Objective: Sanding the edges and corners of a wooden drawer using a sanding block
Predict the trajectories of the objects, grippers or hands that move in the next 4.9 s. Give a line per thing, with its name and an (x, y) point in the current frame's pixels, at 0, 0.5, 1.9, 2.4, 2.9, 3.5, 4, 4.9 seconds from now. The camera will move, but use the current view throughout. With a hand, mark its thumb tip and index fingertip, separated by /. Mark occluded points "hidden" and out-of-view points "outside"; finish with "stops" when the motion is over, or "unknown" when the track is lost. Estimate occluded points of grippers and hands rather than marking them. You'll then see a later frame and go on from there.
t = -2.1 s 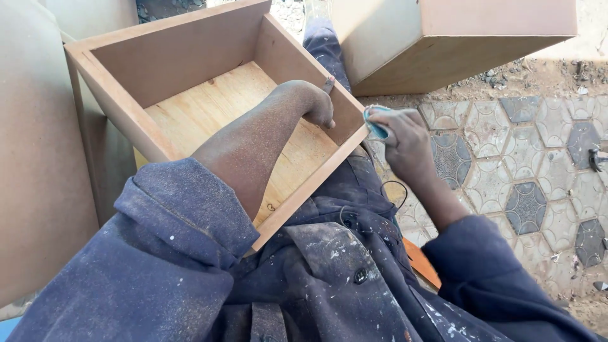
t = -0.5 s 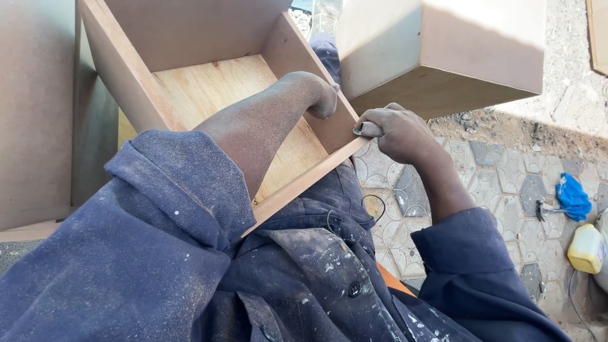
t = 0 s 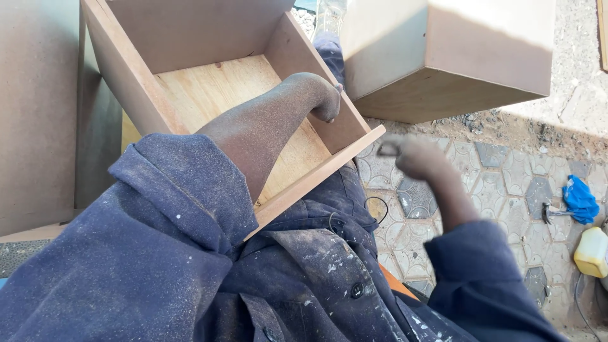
folded sandpaper block: (389, 149) (392, 167) (394, 161) (392, 163) (413, 148) (390, 115) (395, 114) (398, 116)
left hand: (325, 119)/(326, 108) (380, 137)/(380, 135) (378, 135)/(383, 136) (383, 137)/(389, 132) (384, 139)/(394, 129) (373, 140)/(352, 132) (378, 141)/(355, 129) (379, 139)/(357, 126)
right hand: (406, 158)/(380, 147) (383, 185)/(389, 155) (376, 178)/(392, 145) (374, 179)/(390, 146) (399, 159)/(410, 129) (399, 127)/(385, 115) (402, 127)/(386, 115) (404, 127)/(394, 111)

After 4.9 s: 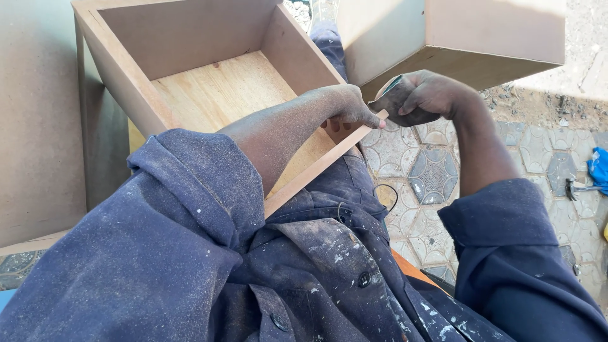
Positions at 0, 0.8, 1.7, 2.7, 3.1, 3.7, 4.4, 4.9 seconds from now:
folded sandpaper block: (397, 102) (398, 102) (402, 102) (369, 143) (376, 144) (336, 187) (344, 171) (361, 160)
left hand: (379, 127)/(357, 115) (379, 129)/(355, 119) (375, 128)/(354, 121) (378, 100)/(375, 111) (387, 86)/(372, 111) (393, 79)/(372, 111) (377, 123)/(364, 132) (377, 127)/(367, 130)
right hand: (404, 112)/(393, 97) (408, 111)/(393, 96) (405, 111)/(399, 94) (380, 147)/(359, 134) (373, 139)/(359, 136) (336, 180)/(320, 174) (339, 170)/(337, 167) (348, 167)/(346, 162)

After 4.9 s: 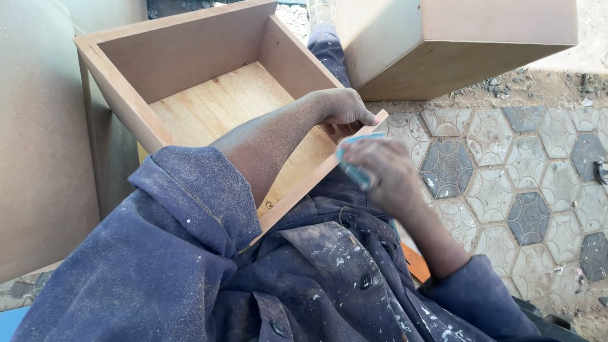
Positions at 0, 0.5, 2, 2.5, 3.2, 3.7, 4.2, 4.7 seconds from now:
wooden drawer: (224, 114) (227, 114) (227, 115) (229, 117) (229, 115) (231, 115) (231, 115) (245, 120)
folded sandpaper block: (357, 161) (346, 175) (317, 187) (356, 141) (306, 188) (312, 192) (311, 195) (372, 123)
left hand: (376, 125)/(367, 128) (373, 125)/(366, 127) (379, 82)/(371, 127) (384, 84)/(374, 129) (388, 70)/(376, 114) (387, 55)/(383, 108) (377, 79)/(357, 105) (354, 68)/(329, 72)
right hand: (345, 169)/(342, 165) (346, 172)/(336, 171) (342, 176)/(309, 172) (367, 143)/(342, 143) (338, 194)/(289, 186) (318, 213)/(290, 180) (315, 218)/(289, 180) (379, 139)/(361, 114)

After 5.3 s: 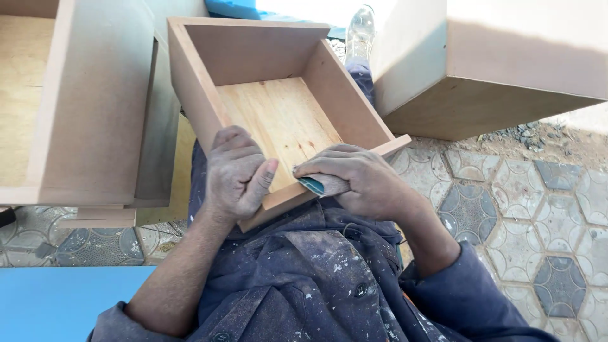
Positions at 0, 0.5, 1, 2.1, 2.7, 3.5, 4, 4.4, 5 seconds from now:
wooden drawer: (274, 119) (277, 119) (281, 105) (274, 104) (269, 108) (268, 113) (267, 115) (269, 122) (269, 126)
folded sandpaper block: (323, 183) (337, 184) (355, 160) (343, 178) (349, 194) (373, 151) (377, 138) (388, 149) (342, 180)
left hand: (279, 163)/(260, 186) (298, 159)/(286, 178) (308, 146)/(291, 174) (303, 152)/(293, 172) (319, 149)/(301, 169) (316, 147)/(303, 173) (313, 144)/(302, 171) (317, 144)/(308, 165) (305, 125)/(298, 158)
right hand: (339, 188)/(302, 172) (360, 192)/(322, 167) (354, 171)/(352, 139) (354, 172)/(329, 166) (348, 190)/(337, 174) (369, 159)/(365, 142) (355, 150)/(374, 136) (376, 119)/(390, 108) (352, 139)/(343, 139)

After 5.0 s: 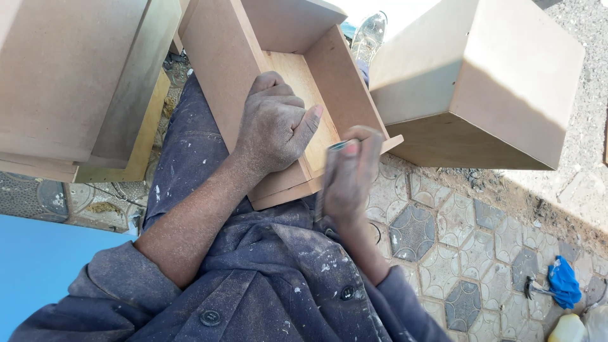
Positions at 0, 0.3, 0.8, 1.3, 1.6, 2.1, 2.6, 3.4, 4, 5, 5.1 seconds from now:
wooden drawer: (280, 93) (280, 91) (278, 91) (281, 89) (278, 87) (277, 77) (279, 77) (277, 76) (285, 81) (277, 88) (277, 88)
folded sandpaper block: (334, 176) (378, 148) (374, 145) (335, 180) (351, 155) (323, 145) (328, 143) (363, 139) (345, 156) (358, 142) (365, 139)
left hand: (321, 106)/(297, 138) (311, 110)/(288, 144) (315, 110)/(293, 140) (317, 116)/(298, 141) (312, 111)/(291, 139) (315, 112)/(293, 142) (311, 112)/(292, 142) (309, 109)/(291, 141) (306, 103)/(289, 137) (316, 139)/(313, 142) (331, 138)/(327, 131)
right hand: (360, 138)/(347, 134) (396, 121)/(390, 124) (348, 118)/(356, 123) (307, 157)/(310, 160) (328, 125)/(334, 131) (330, 115)/(326, 125) (331, 110)/(330, 116) (345, 126)/(353, 126) (317, 141)/(320, 149) (383, 106)/(368, 104) (394, 105)/(373, 100)

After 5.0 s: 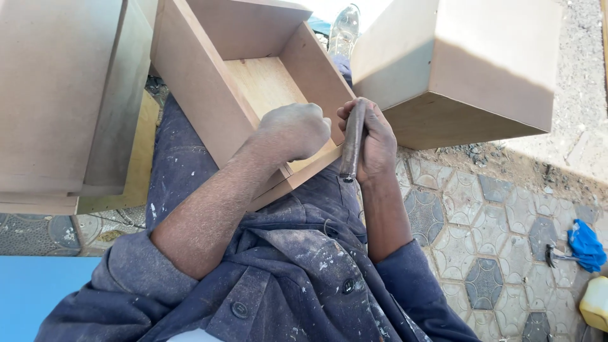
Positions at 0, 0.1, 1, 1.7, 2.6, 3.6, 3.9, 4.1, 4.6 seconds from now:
folded sandpaper block: (352, 141) (359, 137) (332, 94) (346, 102) (359, 94) (361, 96) (360, 109) (366, 119) (365, 115)
left hand: (311, 143)/(309, 147) (325, 140)/(321, 134) (325, 85)/(310, 76) (312, 79)/(318, 67) (334, 81)/(337, 90) (331, 73)/(331, 88) (350, 103)/(336, 66) (361, 131)/(357, 115) (362, 112)/(342, 130)
right hand: (371, 103)/(356, 103) (381, 100)/(361, 98) (375, 103)/(360, 89) (369, 111)/(374, 91) (382, 107)/(376, 102) (405, 107)/(389, 101) (372, 120)/(383, 100) (378, 114)/(397, 97) (379, 104)/(392, 93)

